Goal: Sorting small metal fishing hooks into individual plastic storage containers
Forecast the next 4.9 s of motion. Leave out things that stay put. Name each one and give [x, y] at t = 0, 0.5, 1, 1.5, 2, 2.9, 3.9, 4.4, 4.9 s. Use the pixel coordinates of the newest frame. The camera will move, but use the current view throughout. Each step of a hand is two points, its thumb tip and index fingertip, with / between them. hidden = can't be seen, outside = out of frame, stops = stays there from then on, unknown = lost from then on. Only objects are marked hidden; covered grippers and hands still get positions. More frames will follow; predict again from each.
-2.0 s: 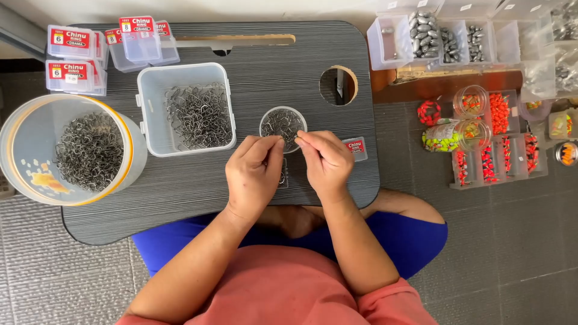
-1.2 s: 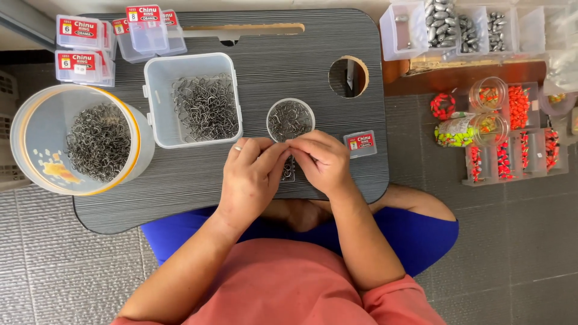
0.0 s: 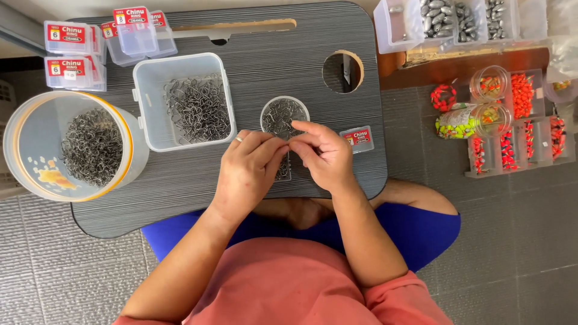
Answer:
left hand: [284, 143]/[284, 143] [262, 156]/[261, 156] [271, 164]/[268, 157] [285, 130]/[285, 120] [279, 129]/[283, 129] [278, 128]/[280, 127] [284, 128]/[282, 129] [279, 126]/[282, 129] [282, 127]/[291, 131]
right hand: [293, 142]/[293, 124] [307, 124]/[305, 116] [291, 123]/[294, 125] [298, 118]/[297, 118] [297, 118]/[295, 118] [290, 126]/[286, 124] [296, 126]/[300, 115] [297, 128]/[297, 118] [296, 127]/[293, 129]

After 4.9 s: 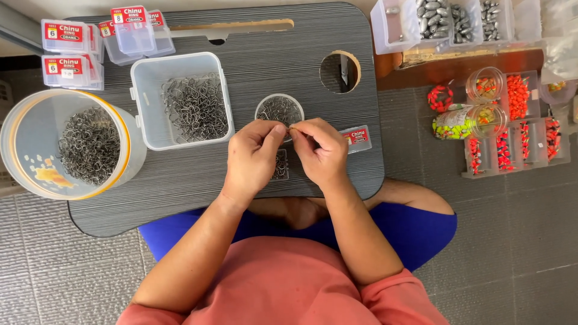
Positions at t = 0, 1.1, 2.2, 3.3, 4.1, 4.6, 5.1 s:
dark wood-grain lap table: [228, 112] [228, 112] [228, 112] [228, 112] [223, 115] [225, 129] [215, 123]
left hand: [279, 125]/[288, 130] [268, 160]/[265, 159] [306, 207]/[298, 186] [304, 229]/[274, 216] [81, 204]/[91, 217] [96, 220]/[91, 216] [240, 192]/[214, 165]
right hand: [293, 126]/[290, 128] [303, 124]/[298, 123] [294, 221]/[289, 219] [282, 224]/[278, 222] [378, 159]/[385, 149] [381, 155]/[382, 147] [277, 181]/[284, 151]

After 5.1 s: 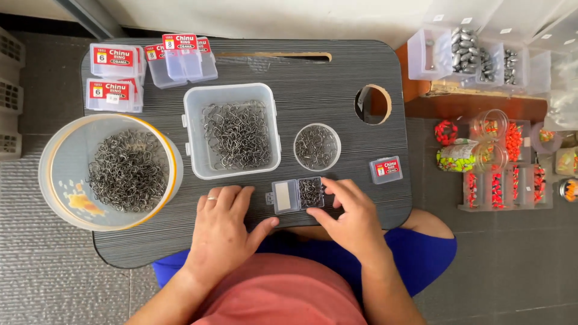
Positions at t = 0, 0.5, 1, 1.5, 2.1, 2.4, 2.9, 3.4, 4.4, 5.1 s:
small clear hook box with red label: [305, 194] [301, 195] [303, 195] [300, 193] [301, 205] [340, 168] [338, 97] stops
small clear hook box with red label: [386, 170] [386, 170] [386, 170] [386, 170] [386, 170] [386, 170] [386, 170] [340, 196] [297, 203] [299, 197]
left hand: [277, 221]/[251, 191] [300, 218]/[303, 188] [300, 209]/[301, 188] [299, 210]/[299, 182] [302, 215]/[309, 195] [311, 210]/[312, 183] [308, 200]/[312, 179] [327, 224]/[326, 188] [296, 210]/[298, 183] [302, 205]/[301, 177]
right hand: [310, 210]/[321, 182] [327, 192]/[317, 179] [314, 196]/[327, 184] [294, 202]/[304, 197] [306, 209]/[302, 201] [350, 171]/[359, 153] [372, 131]/[383, 108] [326, 207]/[346, 188] [304, 209]/[307, 202] [308, 203]/[314, 200]

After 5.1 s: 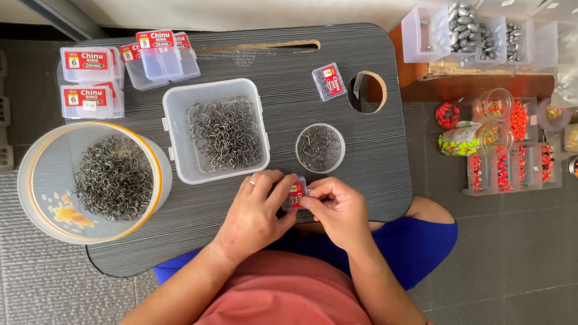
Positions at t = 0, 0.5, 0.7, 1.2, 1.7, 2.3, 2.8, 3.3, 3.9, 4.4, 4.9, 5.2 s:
small clear hook box with red label: [294, 194] [298, 197] [299, 200] [286, 196] [282, 199] [282, 199] [282, 199] [295, 196] [291, 201] [292, 200] [288, 199] [282, 195]
left hand: [297, 202]/[295, 174] [297, 207]/[298, 180] [295, 211]/[297, 182] [289, 218]/[271, 190] [84, 288]/[48, 287] [88, 215]/[88, 226] [150, 270]/[159, 266] [290, 211]/[288, 183] [289, 215]/[287, 183] [285, 213]/[286, 181] [284, 211]/[280, 174] [276, 209]/[274, 169]
right hand: [304, 199]/[311, 196] [306, 200]/[321, 188] [307, 202]/[322, 189] [295, 206]/[298, 186] [377, 171]/[382, 170] [404, 155]/[400, 156] [347, 165]/[347, 162] [325, 153]/[323, 154] [319, 154]/[318, 156] [331, 160]/[327, 158] [305, 187]/[298, 181] [325, 162]/[325, 154]

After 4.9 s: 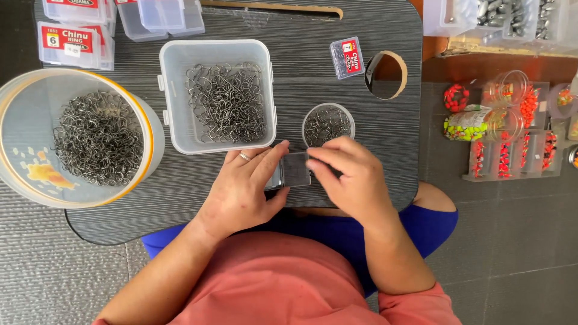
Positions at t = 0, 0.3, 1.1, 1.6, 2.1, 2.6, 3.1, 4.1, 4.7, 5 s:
right hand: [312, 160]/[305, 152] [335, 134]/[335, 126] [348, 126]/[342, 122] [316, 150]/[311, 137] [334, 130]/[331, 133] [348, 129]/[343, 130] [317, 151]/[313, 156] [342, 126]/[338, 128] [351, 134]/[347, 135] [315, 160]/[309, 161]

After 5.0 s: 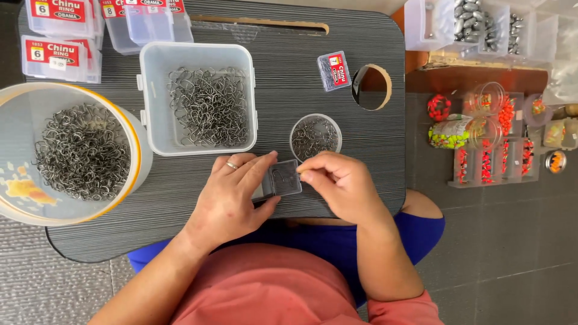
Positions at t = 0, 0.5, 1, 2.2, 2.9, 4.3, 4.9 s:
small clear hook box with red label: [283, 179] [284, 179] [285, 179] [271, 185] [267, 186] [285, 180] [292, 180]
right hand: [304, 171]/[298, 172] [319, 135]/[318, 133] [318, 136]/[317, 138] [281, 173]/[280, 180] [278, 177]/[274, 183] [328, 135]/[328, 138] [339, 134]/[337, 138]

